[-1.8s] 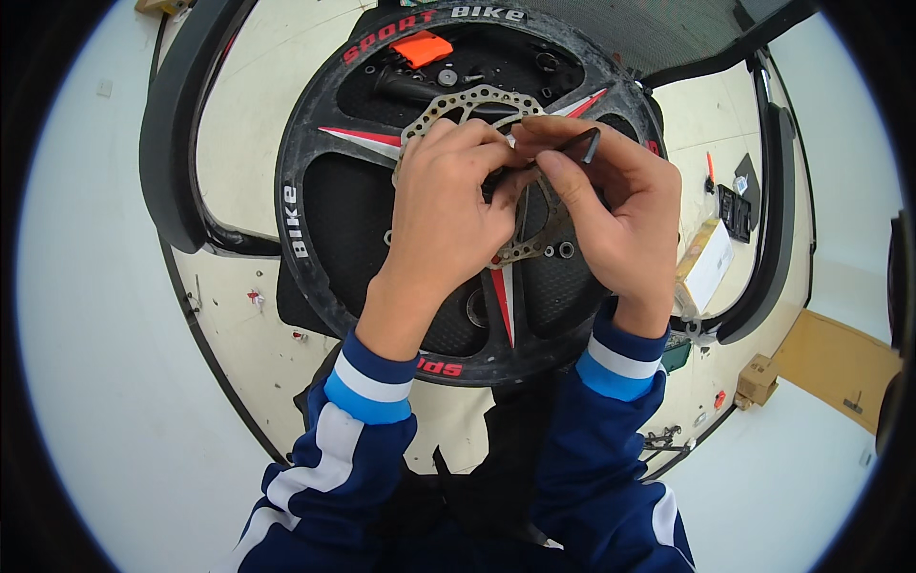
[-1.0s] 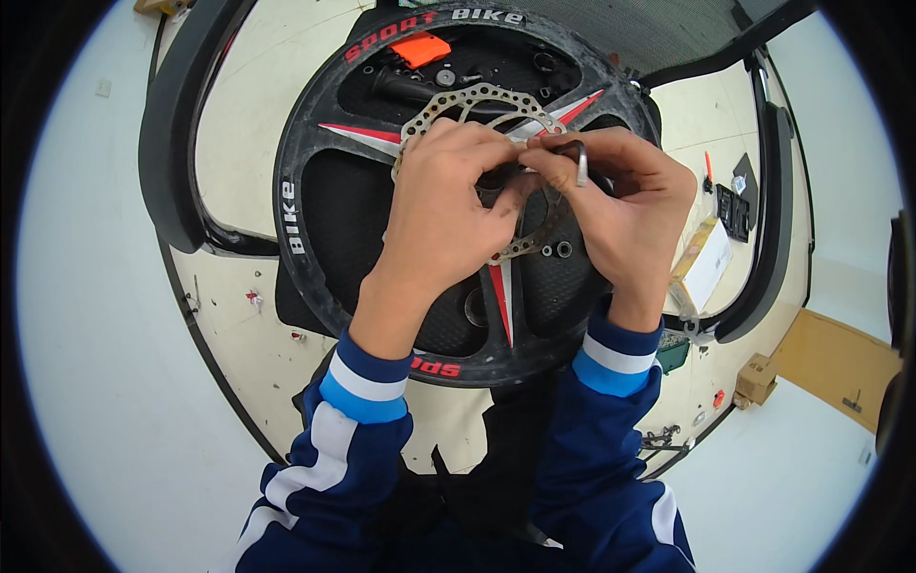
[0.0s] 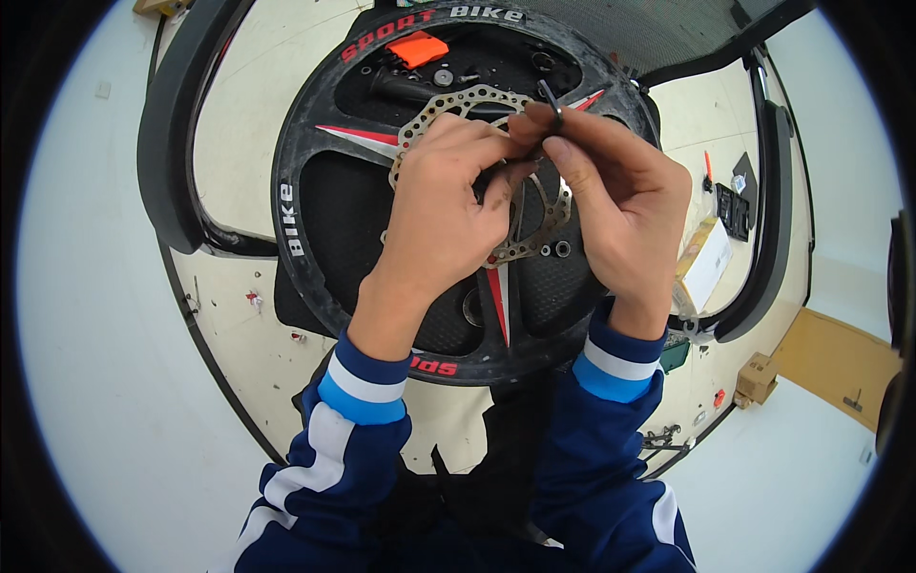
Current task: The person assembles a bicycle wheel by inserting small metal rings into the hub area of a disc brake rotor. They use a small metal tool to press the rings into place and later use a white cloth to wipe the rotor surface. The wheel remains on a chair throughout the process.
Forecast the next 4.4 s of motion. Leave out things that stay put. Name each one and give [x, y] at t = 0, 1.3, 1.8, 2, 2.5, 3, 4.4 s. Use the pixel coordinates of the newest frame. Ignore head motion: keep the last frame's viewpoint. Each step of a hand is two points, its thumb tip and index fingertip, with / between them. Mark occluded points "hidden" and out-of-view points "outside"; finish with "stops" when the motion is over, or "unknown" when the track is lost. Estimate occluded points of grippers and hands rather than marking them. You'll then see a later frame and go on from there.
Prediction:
black three-spoke bicycle wheel with brake rotor: [469, 192] [450, 190] [464, 189] [459, 189] [492, 180] [486, 192] [485, 184]
black L-shaped hex key: [551, 126] [566, 142] [572, 135] [562, 134] [517, 149] [440, 101] [518, 153]
white wireless earbud: hidden hidden hidden hidden [721, 126] [670, 109] [702, 199]
left hand: [515, 172]/[522, 153] [527, 177]/[522, 164] [533, 175]/[528, 163] [528, 178]/[520, 164] [497, 161]/[491, 145] [472, 149]/[454, 131] [517, 180]/[509, 168]

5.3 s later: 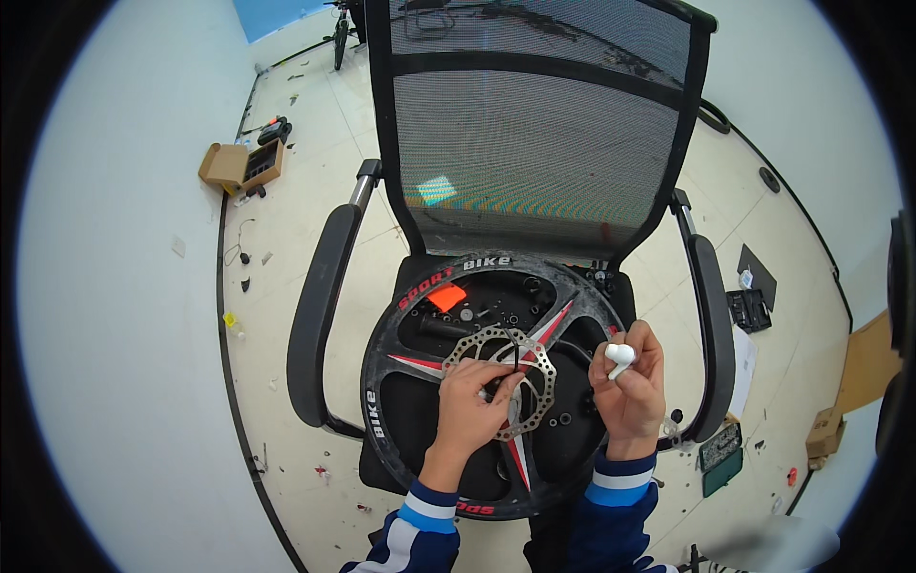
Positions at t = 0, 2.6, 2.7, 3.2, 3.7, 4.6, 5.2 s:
black L-shaped hex key: [517, 358] [541, 339] [537, 340] [530, 357] [545, 344] [537, 363] [542, 361]
left hand: [519, 377]/[513, 369] [532, 368]/[526, 362] [529, 369]/[523, 363] [530, 367]/[522, 356] [515, 375]/[522, 363] [464, 348]/[446, 333] [477, 354]/[467, 361]

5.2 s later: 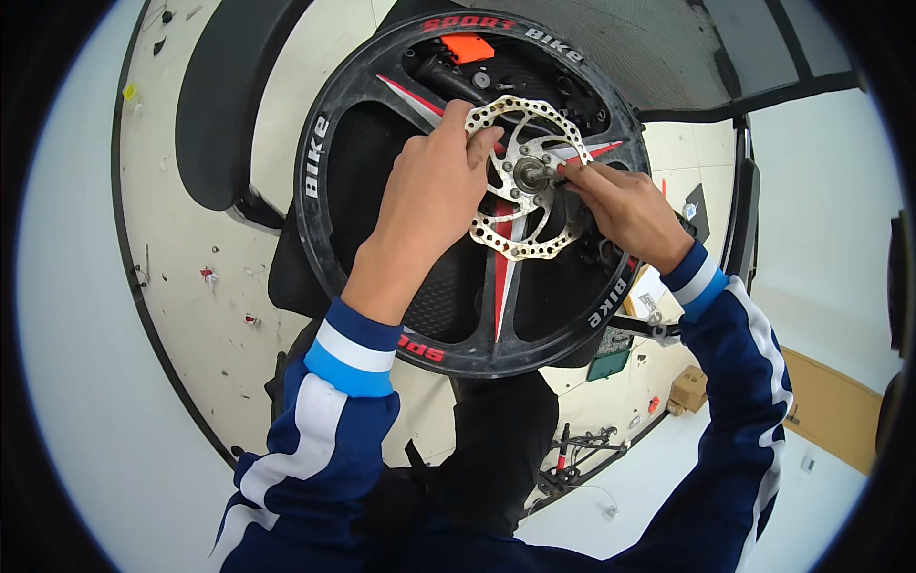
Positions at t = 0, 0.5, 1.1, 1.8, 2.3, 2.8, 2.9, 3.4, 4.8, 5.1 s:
black L-shaped hex key: [558, 176] [567, 166] [566, 169] [567, 184] [562, 162] [563, 158] [560, 153] [557, 157] [552, 214] [559, 204]
left hand: [494, 132]/[469, 139] [497, 136]/[475, 139] [502, 124]/[481, 138] [511, 127]/[484, 148] [508, 133]/[483, 148] [509, 131]/[485, 147] [509, 131]/[484, 149] [505, 128]/[486, 145] stops
right hand: [577, 193]/[565, 172] [581, 194]/[564, 176] [585, 197]/[561, 182] [571, 212]/[565, 189] [587, 186]/[569, 170] [583, 184]/[560, 162] [584, 180]/[561, 163] [579, 183]/[560, 168] [573, 229]/[558, 211] [576, 223]/[552, 206]

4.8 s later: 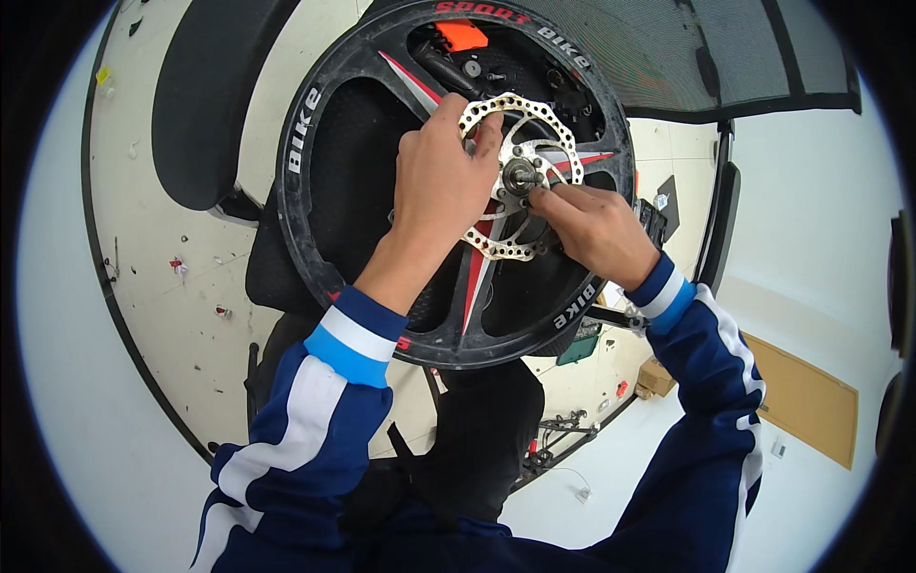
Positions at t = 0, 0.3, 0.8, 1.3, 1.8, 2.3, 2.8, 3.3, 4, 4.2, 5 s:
black L-shaped hex key: [531, 203] [538, 194] [528, 207] [531, 137] [527, 140] [537, 135] [520, 121] [529, 131] [535, 201] [564, 221] [530, 174]
left hand: [498, 118]/[474, 131] [495, 115]/[472, 128] [496, 114]/[468, 137] [498, 124]/[473, 139] [498, 123]/[474, 137] [502, 122]/[473, 146] [498, 120]/[473, 136] [496, 119]/[471, 138] [490, 116]/[467, 143] [456, 135]/[453, 171] [489, 142]/[458, 152]
right hand: [551, 220]/[537, 201] [554, 213]/[531, 196] [535, 222]/[531, 209] [552, 173]/[532, 154] [552, 172]/[530, 151] [559, 170]/[534, 150] [545, 135]/[526, 135] [546, 167]/[526, 148] [551, 208]/[553, 203] [566, 226]/[564, 227] [534, 184]/[539, 179]

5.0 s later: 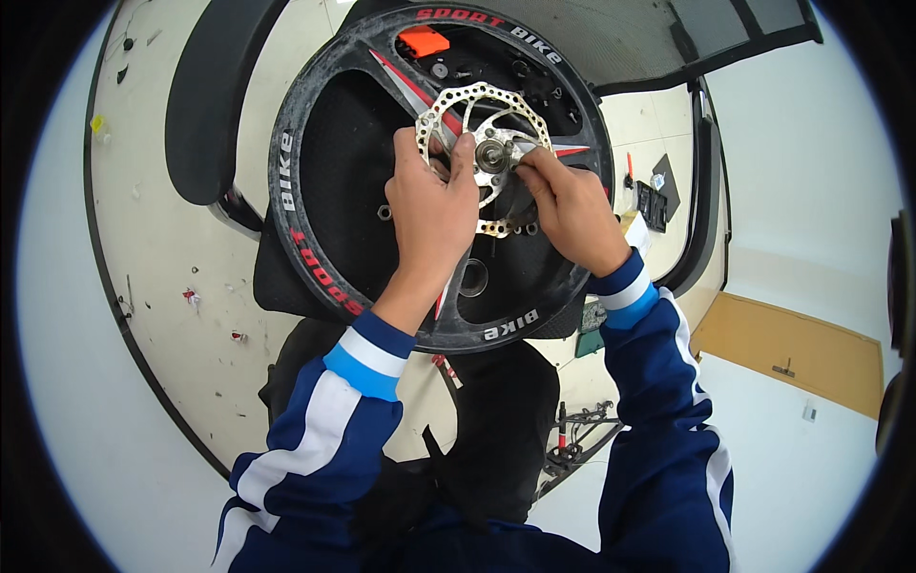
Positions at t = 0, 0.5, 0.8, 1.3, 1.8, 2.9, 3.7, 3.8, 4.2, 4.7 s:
black L-shaped hex key: [517, 165] [528, 162] [529, 147] [510, 166] [536, 162] [516, 158] [511, 146] [513, 144] [539, 148] [530, 157]
left hand: [472, 139]/[444, 152] [476, 141]/[450, 156] [477, 142]/[449, 158] [472, 145]/[442, 161] [475, 154]/[449, 164] [489, 196]/[466, 190] [439, 126]/[444, 151] [439, 127]/[446, 154] [450, 122]/[454, 143] [449, 122]/[454, 142]
right hand: [522, 173]/[527, 168] [548, 180]/[530, 165] [548, 172]/[530, 165] [523, 180]/[524, 165] [534, 174]/[544, 167] [521, 161]/[525, 170] [516, 154]/[522, 160] [520, 155]/[522, 160] [557, 160]/[558, 152] [550, 168]/[546, 156]

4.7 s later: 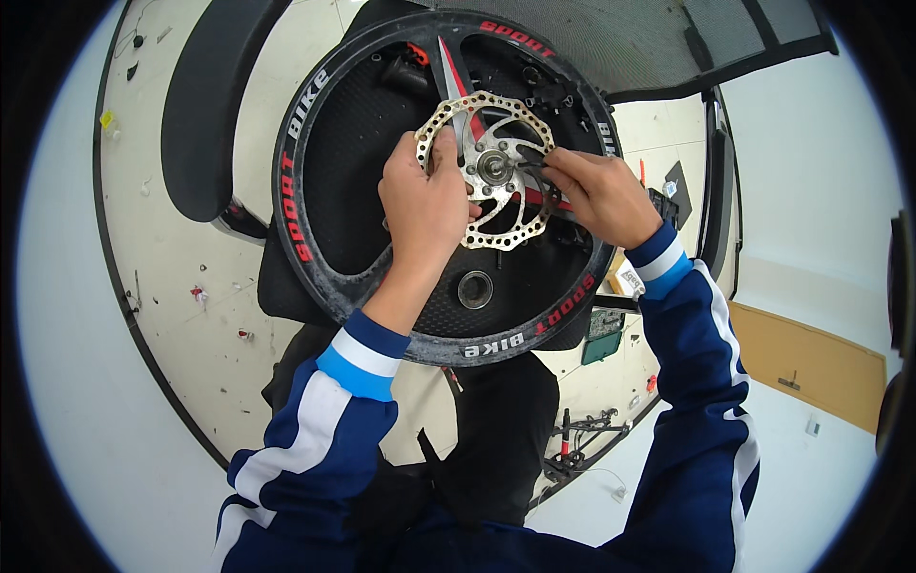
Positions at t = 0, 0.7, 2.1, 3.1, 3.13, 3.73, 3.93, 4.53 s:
black L-shaped hex key: [532, 163] [532, 164] [535, 185] [530, 189] [529, 188] [510, 195] stops
left hand: [450, 128]/[456, 147] [445, 131]/[451, 163] [449, 135]/[457, 155] [450, 132]/[457, 157] [451, 130]/[457, 152] [456, 135]/[463, 167] [452, 133]/[459, 160] [449, 134]/[461, 158]
right hand: [552, 175]/[548, 163] [544, 179]/[542, 169] [546, 196]/[543, 185] [536, 201]/[542, 194] [538, 199]/[544, 193] [514, 208]/[518, 198] [519, 213]/[521, 201] [510, 212]/[519, 212]

